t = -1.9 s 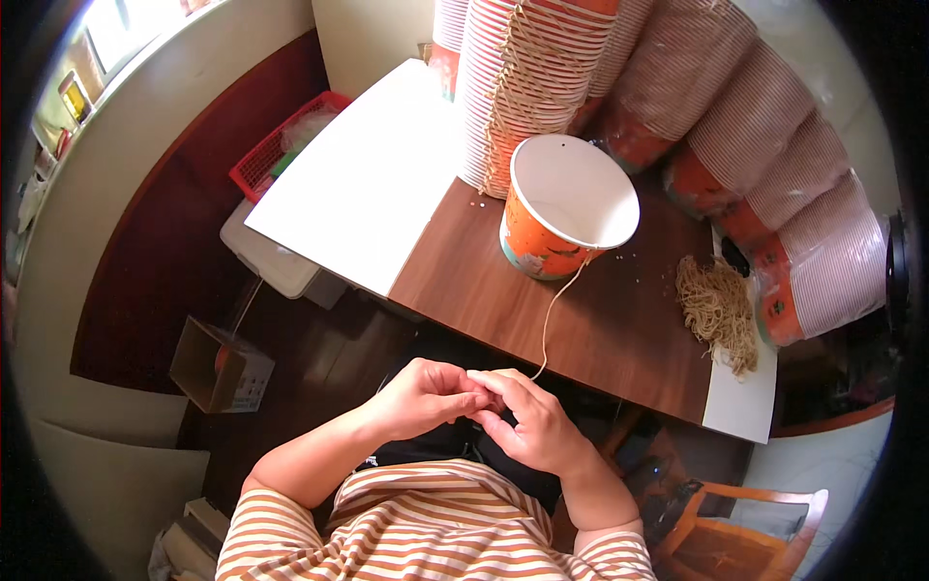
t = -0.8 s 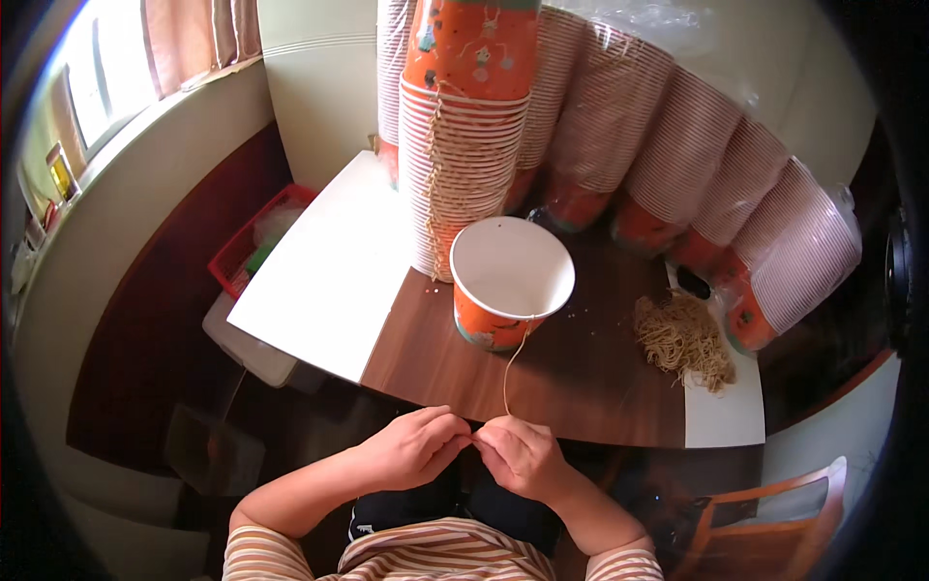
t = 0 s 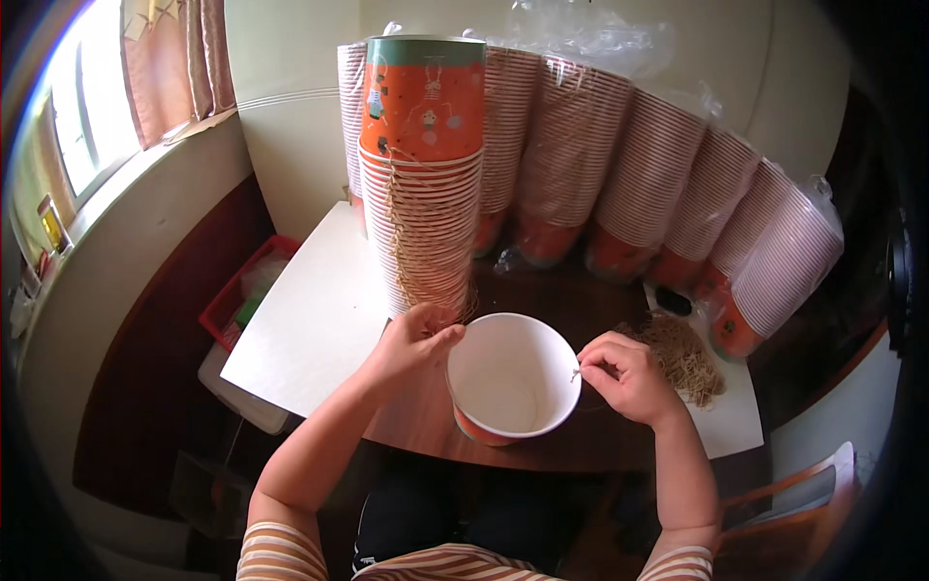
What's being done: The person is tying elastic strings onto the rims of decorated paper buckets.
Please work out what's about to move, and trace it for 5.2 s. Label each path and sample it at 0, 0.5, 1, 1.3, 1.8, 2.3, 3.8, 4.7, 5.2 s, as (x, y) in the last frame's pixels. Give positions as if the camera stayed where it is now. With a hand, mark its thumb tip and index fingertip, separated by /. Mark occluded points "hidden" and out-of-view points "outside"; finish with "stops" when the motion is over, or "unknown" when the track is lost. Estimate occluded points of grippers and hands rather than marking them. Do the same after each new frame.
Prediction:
beige elastic string: (586, 392) (578, 386) (558, 380) (565, 382) (568, 382) (564, 382) (552, 342) (552, 346) (541, 358)
left hand: (461, 325)/(459, 320) (435, 397)/(439, 388) (438, 402)/(439, 389) (441, 402)/(441, 389) (442, 402)/(441, 389) (443, 402)/(442, 389) (471, 396)/(477, 395) (474, 404)/(477, 400) (472, 404)/(477, 402)
right hand: (584, 371)/(585, 369) (474, 384)/(476, 383) (464, 383)/(466, 384) (468, 382)/(469, 383) (469, 382)/(470, 382) (466, 384)/(467, 384) (500, 405)/(485, 398) (496, 413)/(497, 398) (499, 417)/(498, 398)

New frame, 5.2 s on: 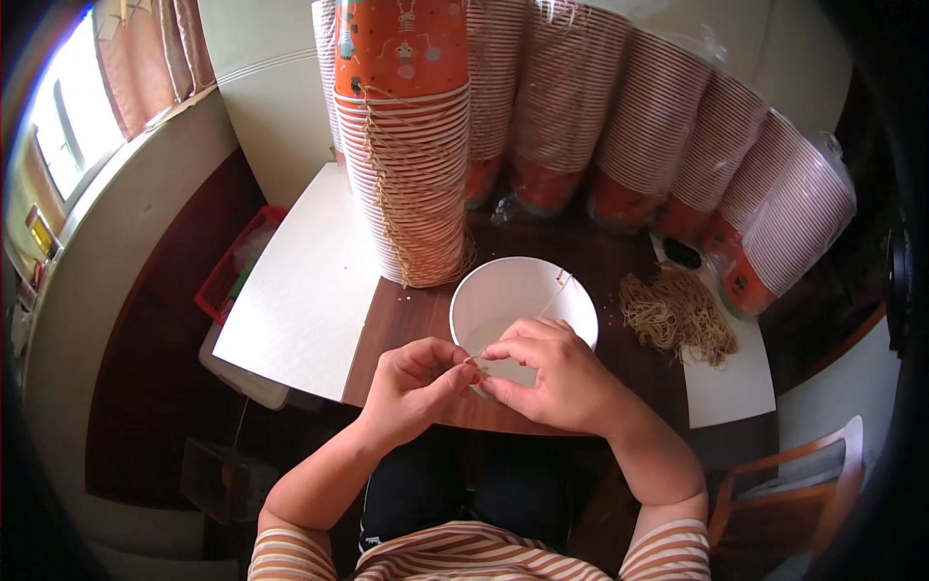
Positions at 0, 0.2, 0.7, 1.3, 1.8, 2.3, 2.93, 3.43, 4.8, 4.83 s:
orange decorated paper bucket: (521, 327) (524, 325) (521, 330) (480, 326) (448, 327) stops
beige elastic string: (541, 312) (547, 306) (510, 346) (480, 350) (444, 339) (446, 338) (449, 339) (449, 338) stops
left hand: (466, 367)/(471, 365) (468, 370)/(471, 367) (462, 402)/(457, 393) (451, 406)/(450, 402) (445, 411)/(440, 405) (439, 411)/(434, 405) (441, 412)/(436, 407) (444, 416)/(438, 403) (432, 409)/(433, 405) (432, 410)/(434, 405)
right hand: (496, 382)/(494, 360) (490, 378)/(490, 364) (507, 412)/(501, 405) (478, 410)/(467, 395) (464, 403)/(448, 399) (462, 403)/(447, 399) stops

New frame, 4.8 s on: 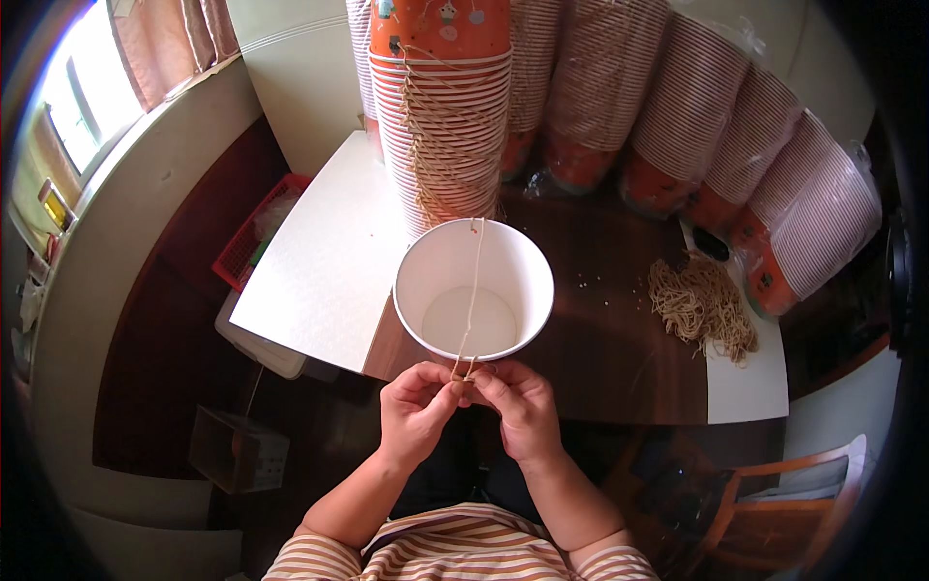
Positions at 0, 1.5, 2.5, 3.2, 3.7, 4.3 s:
orange decorated paper bucket: (473, 292) (471, 293) (459, 293) (438, 295) (453, 298) (459, 300)
beige elastic string: (470, 308) (471, 307) (451, 311) (420, 315) (413, 319) (422, 321)
left hand: (455, 385)/(458, 380) (461, 377)/(461, 379) (456, 391)/(454, 397) (454, 388)/(453, 372) (448, 393)/(449, 380) (453, 403)/(456, 391)
right hand: (482, 376)/(473, 370) (491, 372)/(494, 368) (471, 371)/(466, 369) (473, 370)/(460, 363) (456, 378)/(457, 371) (458, 381)/(458, 377)

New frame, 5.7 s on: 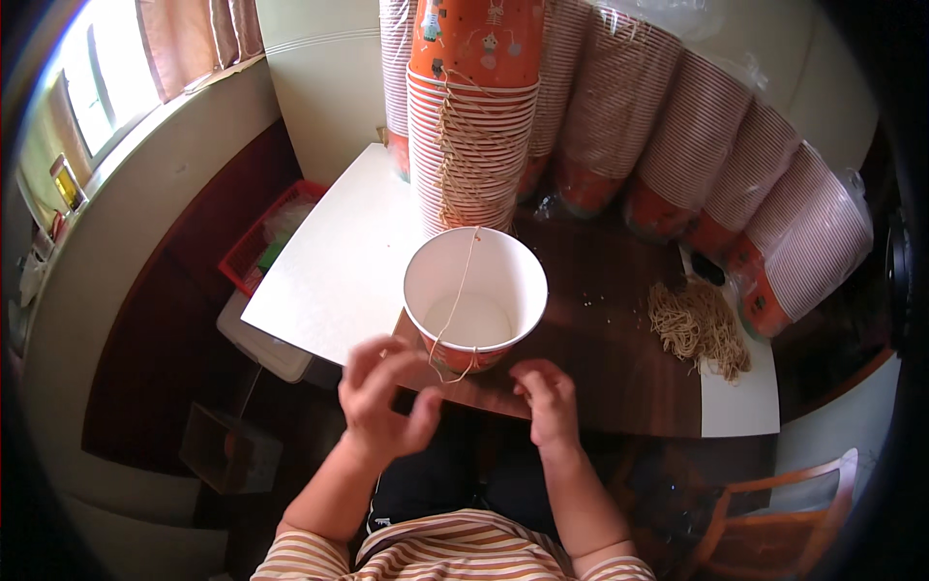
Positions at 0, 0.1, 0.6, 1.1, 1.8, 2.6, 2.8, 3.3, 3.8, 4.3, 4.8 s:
orange decorated paper bucket: (475, 298) (475, 298) (489, 326) (535, 337) (543, 344) (522, 393) (517, 356) (560, 362) (581, 355) (563, 325) (554, 304)
beige elastic string: (450, 315) (450, 315) (459, 332) (491, 335) (469, 326) (461, 407) (460, 424) (501, 365) (562, 360) (569, 332) (550, 347)
left hand: (434, 387)/(417, 356) (421, 348)/(397, 310) (413, 302)/(424, 268) (481, 359)/(484, 322) (452, 398)/(454, 368) (486, 401)/(489, 376) (427, 374)/(461, 354) (473, 339)/(510, 325) (522, 349)/(542, 329) (527, 340)/(542, 322) (513, 351)/(522, 339)
right hand: (523, 368)/(514, 368) (537, 364)/(527, 362) (550, 339)/(534, 332) (579, 379)/(590, 371) (563, 423)/(581, 419) (571, 423)/(579, 410) (595, 399)/(587, 386) (601, 378)/(579, 358) (607, 378)/(578, 360) (623, 360)/(615, 344) (547, 366)/(561, 364)

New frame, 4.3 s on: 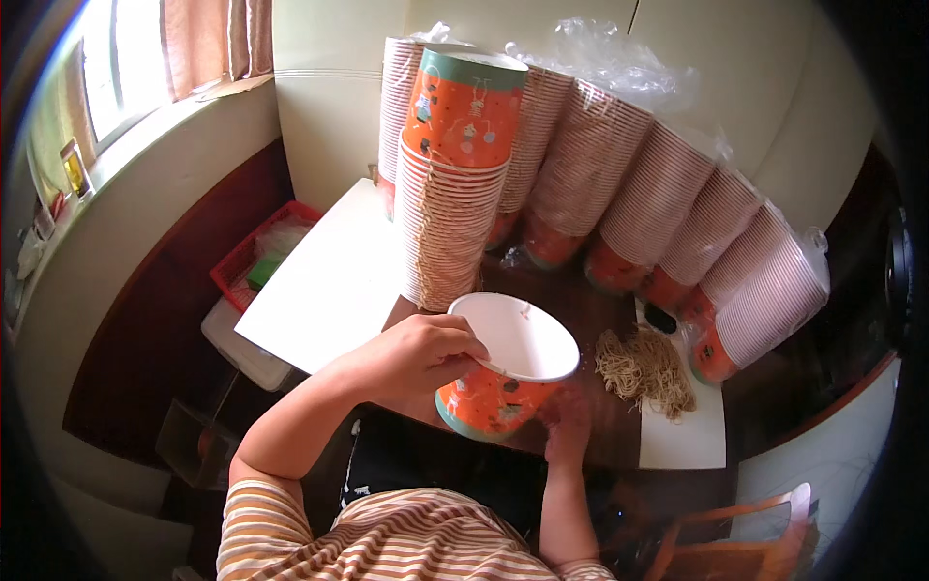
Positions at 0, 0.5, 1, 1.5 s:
orange decorated paper bucket: (505, 365) (495, 348) (490, 340) (487, 339)
beige elastic string: (501, 372) (491, 381) (489, 390) (487, 389)
left hand: (474, 374)/(487, 362) (467, 381)/(475, 372) (475, 397)/(476, 383) (474, 393)/(474, 385)
right hand: (564, 396)/(559, 381) (496, 395)/(507, 395) (485, 400)/(492, 397) (483, 400)/(488, 394)

